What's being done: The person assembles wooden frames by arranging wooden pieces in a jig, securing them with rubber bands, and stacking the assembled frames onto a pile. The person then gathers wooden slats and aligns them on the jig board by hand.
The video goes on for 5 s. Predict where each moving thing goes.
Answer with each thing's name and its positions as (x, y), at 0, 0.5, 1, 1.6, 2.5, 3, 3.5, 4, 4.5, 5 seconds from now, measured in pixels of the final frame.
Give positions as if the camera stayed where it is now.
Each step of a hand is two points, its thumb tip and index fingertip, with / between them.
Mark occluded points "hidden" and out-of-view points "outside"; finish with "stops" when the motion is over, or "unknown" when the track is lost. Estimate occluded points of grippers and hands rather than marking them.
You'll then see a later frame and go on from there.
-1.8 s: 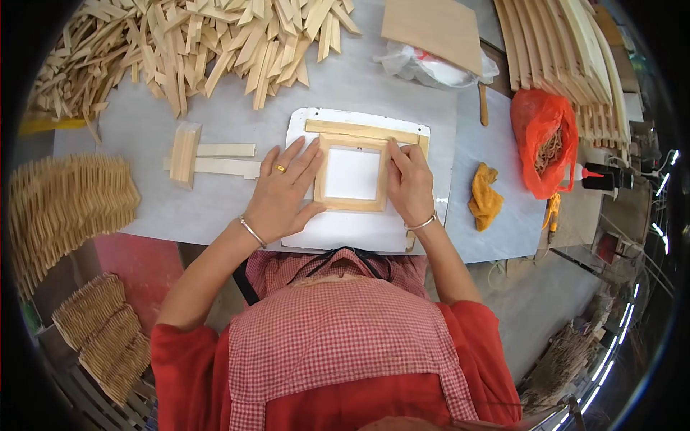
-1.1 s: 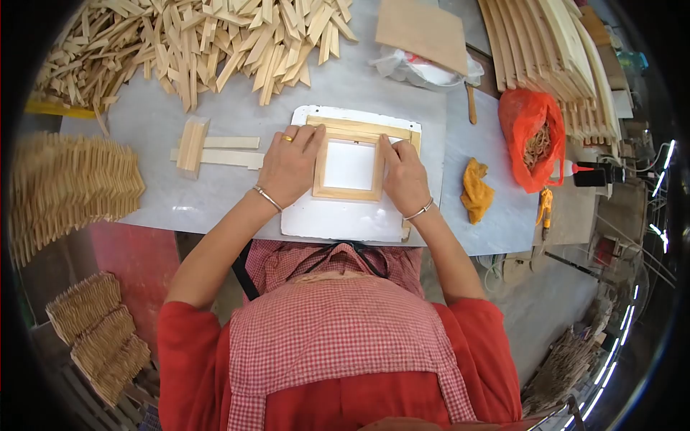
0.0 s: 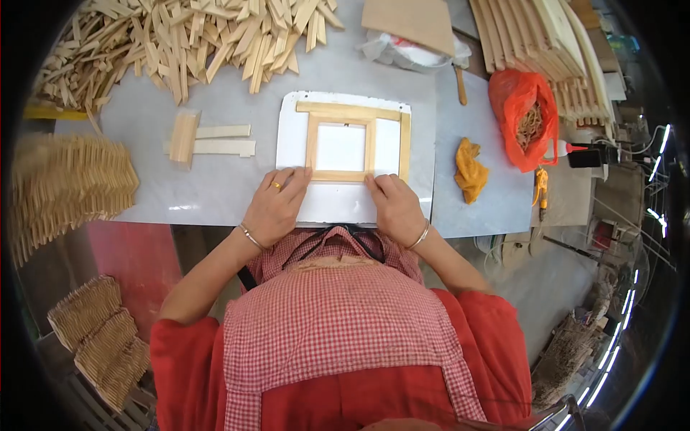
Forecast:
square wooden frame: (341, 149) (341, 153) (69, 134) hidden hidden hidden hidden hidden hidden hidden
mitred wooden slat: hidden hidden hidden hidden (181, 129) (198, 143) (316, 145) (349, 135) (349, 135) (346, 140)
mitred wooden slat: hidden hidden hidden hidden (164, 142) (163, 141) (321, 182) (332, 186) stops
mitred wooden slat: hidden hidden hidden hidden hidden hidden hidden (286, 47) (279, 78) (298, 143)
mitred wooden slat: hidden hidden hidden hidden hidden hidden hidden (330, 9) (337, 31) (357, 79)
left hand: (298, 198)/(307, 171) (316, 191)/(304, 166) (71, 237)/(37, 233) unknown
right hand: (381, 199)/(367, 174) (380, 140)/(370, 122) (120, 13)/(118, 2) unknown

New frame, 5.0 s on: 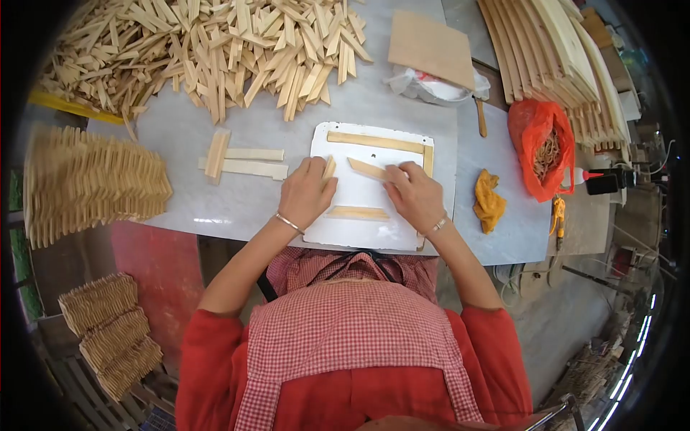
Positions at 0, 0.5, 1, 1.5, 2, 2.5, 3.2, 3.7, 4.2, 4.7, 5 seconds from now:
mitred wooden slat: (372, 170) (358, 148) (366, 149) (366, 149) (366, 149) (366, 149) hidden hidden hidden hidden hidden
mitred wooden slat: (384, 114) (398, 157) (410, 198) (394, 174) (394, 168) (392, 172) hidden hidden hidden hidden hidden
tan rubber band: hidden hidden hidden hidden hidden hidden hidden hidden hidden (554, 170) (459, 165)
left hand: (333, 182)/(322, 171) (341, 165)/(327, 156) (345, 173)/(332, 153) (353, 219)/(357, 207) (355, 211)/(357, 202) (355, 211)/(358, 193) (324, 204)/(329, 181) (325, 205)/(332, 181) (328, 208)/(334, 179) (316, 208)/(318, 183) (311, 201)/(310, 178)
right hand: (388, 184)/(389, 170) (375, 154)/(370, 147) (403, 180)/(411, 164) (396, 182)/(403, 175) (388, 174)/(399, 157) (384, 174)/(397, 158) (393, 211)/(392, 198) (422, 196)/(427, 188) (546, 173)/(546, 169) (558, 160)/(556, 161) (468, 165)/(466, 151)

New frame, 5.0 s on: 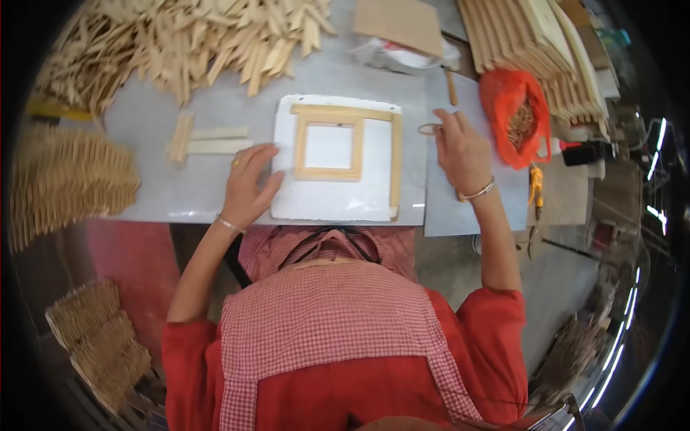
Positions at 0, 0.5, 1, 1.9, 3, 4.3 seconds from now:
tan rubber band: (429, 129) (293, 184) (302, 162) (334, 140) (364, 133) hidden
left hand: (276, 175)/(274, 152) (272, 164)/(267, 146) (300, 176)/(286, 140) (297, 177)/(302, 117) (295, 181)/(301, 116) (291, 150)/(298, 120)
right hand: (438, 128)/(436, 115) (295, 177)/(298, 171) (303, 151)/(310, 146) (368, 167)/(371, 166) (370, 128)/(369, 123) (363, 135)/(353, 113)

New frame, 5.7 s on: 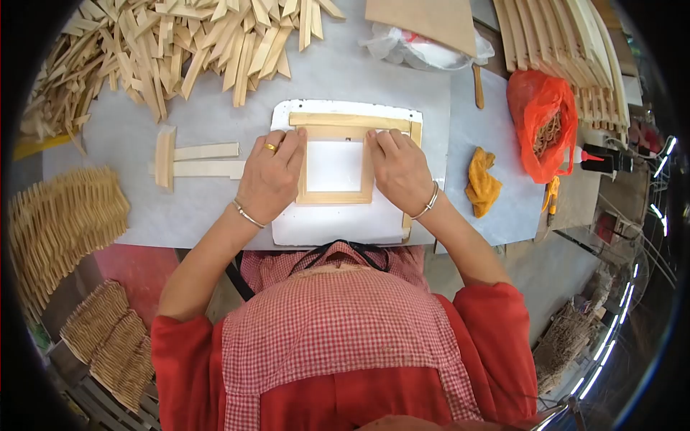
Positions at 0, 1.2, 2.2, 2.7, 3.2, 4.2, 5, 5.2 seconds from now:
square wooden frame: (334, 166) (347, 220) (257, 225) hidden hidden hidden hidden hidden
mitred wooden slat: hidden hidden hidden hidden hidden (175, 155) (328, 143) (349, 142)
mitred wooden slat: hidden hidden hidden hidden hidden (152, 162) (331, 218) (346, 207)
left hand: (293, 159)/(301, 133) (301, 186)/(302, 185) (227, 294)/(187, 251) unknown
right hand: (386, 153)/(367, 133) (398, 194)/(397, 187) (381, 137)/(353, 133) unknown

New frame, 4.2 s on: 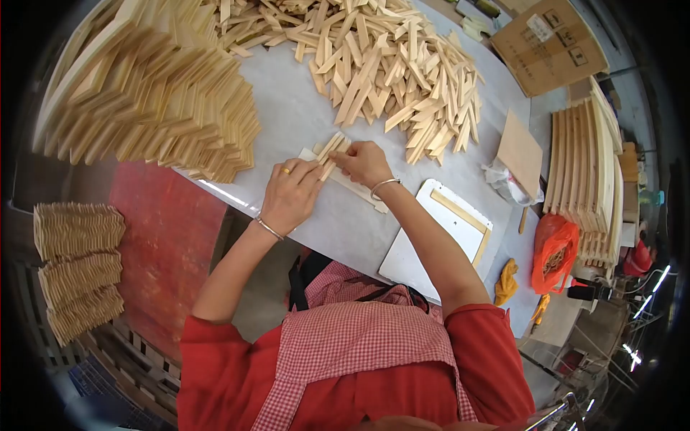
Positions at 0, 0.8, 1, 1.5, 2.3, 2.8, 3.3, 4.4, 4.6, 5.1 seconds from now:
mitred wooden slat: (335, 159) (448, 220) (456, 225) (462, 232) (462, 230) (447, 212) (455, 216) stops
mitred wooden slat: (327, 151) (440, 266) (439, 265) (432, 263) (432, 263) (432, 263) (436, 264) (440, 259) (437, 258) (435, 256)
mitred wooden slat: hidden hidden hidden (478, 124) (479, 217) (471, 276) (466, 265) (462, 240) (463, 248) (462, 247)
left hand: (319, 185)/(321, 169) (430, 269)/(438, 262) (440, 268)/(445, 256) (435, 143)/(434, 133) (428, 228)/(422, 217) (435, 220)/(430, 209) (434, 263)/(443, 247) (434, 263)/(444, 251) (425, 258)/(440, 234) (413, 248)/(425, 232)
right hand: (329, 154)/(344, 168) (447, 231)/(457, 227) (461, 228)/(468, 227) (451, 132)/(464, 135) (471, 247)/(477, 240) (455, 223)/(457, 218) (463, 274)/(472, 262) (454, 245)/(467, 236) (459, 269)/(470, 252) (454, 270)/(460, 259)

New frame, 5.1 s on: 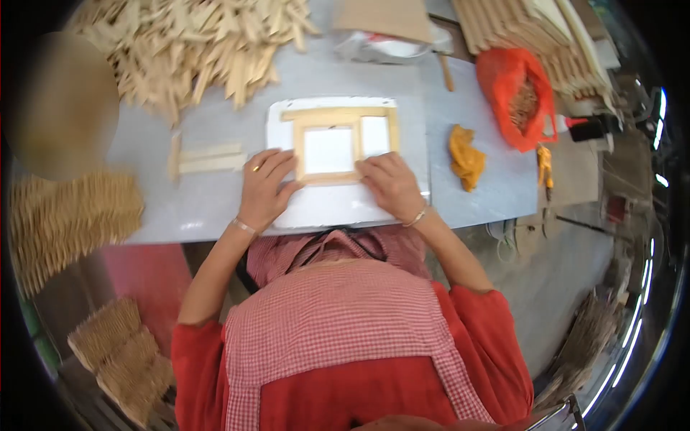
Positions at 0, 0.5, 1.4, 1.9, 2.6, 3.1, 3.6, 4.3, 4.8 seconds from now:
tan rubber band: hidden hidden (541, 115) (432, 118) (297, 179) (294, 140) (340, 146) (337, 154) (335, 141)
left hand: (295, 184)/(293, 162) (293, 188)/(291, 161) (298, 191)/(295, 165) (276, 178)/(272, 158) (297, 182)/(279, 149) (301, 186)/(291, 126) unknown
right hand: (365, 180)/(359, 165) (512, 118)/(513, 113) (545, 110)/(542, 114) (445, 104)/(447, 102) (297, 167)/(298, 161) (294, 99)/(303, 97) (374, 172)/(377, 170) (365, 112)/(369, 113) (371, 164)/(375, 165)

